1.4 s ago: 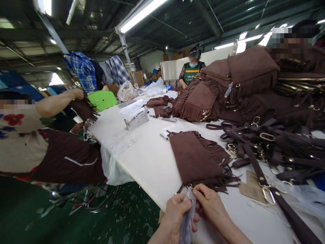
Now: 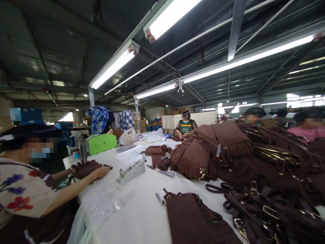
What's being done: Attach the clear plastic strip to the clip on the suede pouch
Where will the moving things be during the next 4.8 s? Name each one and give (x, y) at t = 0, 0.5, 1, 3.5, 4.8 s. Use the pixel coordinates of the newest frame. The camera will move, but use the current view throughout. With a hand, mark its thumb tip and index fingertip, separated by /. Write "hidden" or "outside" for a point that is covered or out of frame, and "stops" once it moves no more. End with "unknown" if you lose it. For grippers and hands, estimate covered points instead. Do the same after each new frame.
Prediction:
right hand: (195, 222)/(192, 219) outside outside outside outside

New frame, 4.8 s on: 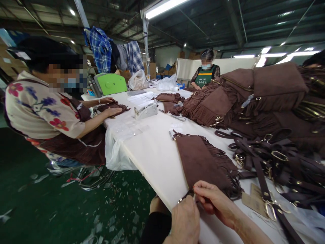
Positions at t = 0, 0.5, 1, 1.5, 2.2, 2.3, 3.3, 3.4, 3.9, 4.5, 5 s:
clear plastic strip: (193, 199) (195, 199) (196, 199) (163, 239) (165, 239) (164, 239) (194, 197) (195, 196) (164, 228) stops
left hand: (189, 202)/(194, 205) (189, 200)/(193, 204) (189, 201)/(193, 205) (190, 208)/(195, 206) (188, 204)/(192, 203) (188, 204)/(192, 204) (193, 199)/(200, 200) (191, 198)/(197, 199) (189, 198)/(192, 196) (193, 203)/(195, 201) (192, 211)/(191, 190)
right hand: (193, 186)/(198, 193) (200, 197)/(207, 206) (205, 195)/(209, 203) (193, 188)/(196, 194) (206, 194)/(208, 200) (208, 193)/(209, 199) (202, 195)/(202, 199) (204, 196)/(204, 201) (201, 195)/(208, 206) (194, 181)/(198, 189) (197, 191)/(203, 203)

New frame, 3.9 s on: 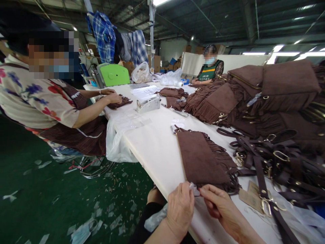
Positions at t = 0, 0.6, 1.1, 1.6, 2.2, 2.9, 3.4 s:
clear plastic strip: (161, 216) (159, 215) (160, 215) (161, 219) (186, 214) (190, 216) (190, 216)
left hand: (187, 190)/(190, 188) (190, 195)/(193, 193) (189, 202)/(189, 183) (187, 190)/(192, 192) (193, 189)/(196, 188) (197, 193)/(194, 190) (200, 193)/(195, 189)
right hand: (199, 188)/(205, 198) (193, 174)/(197, 182) (196, 184)/(200, 195) (199, 191)/(202, 201) (197, 194)/(197, 193) (194, 190)/(194, 192) (191, 188)/(191, 193)

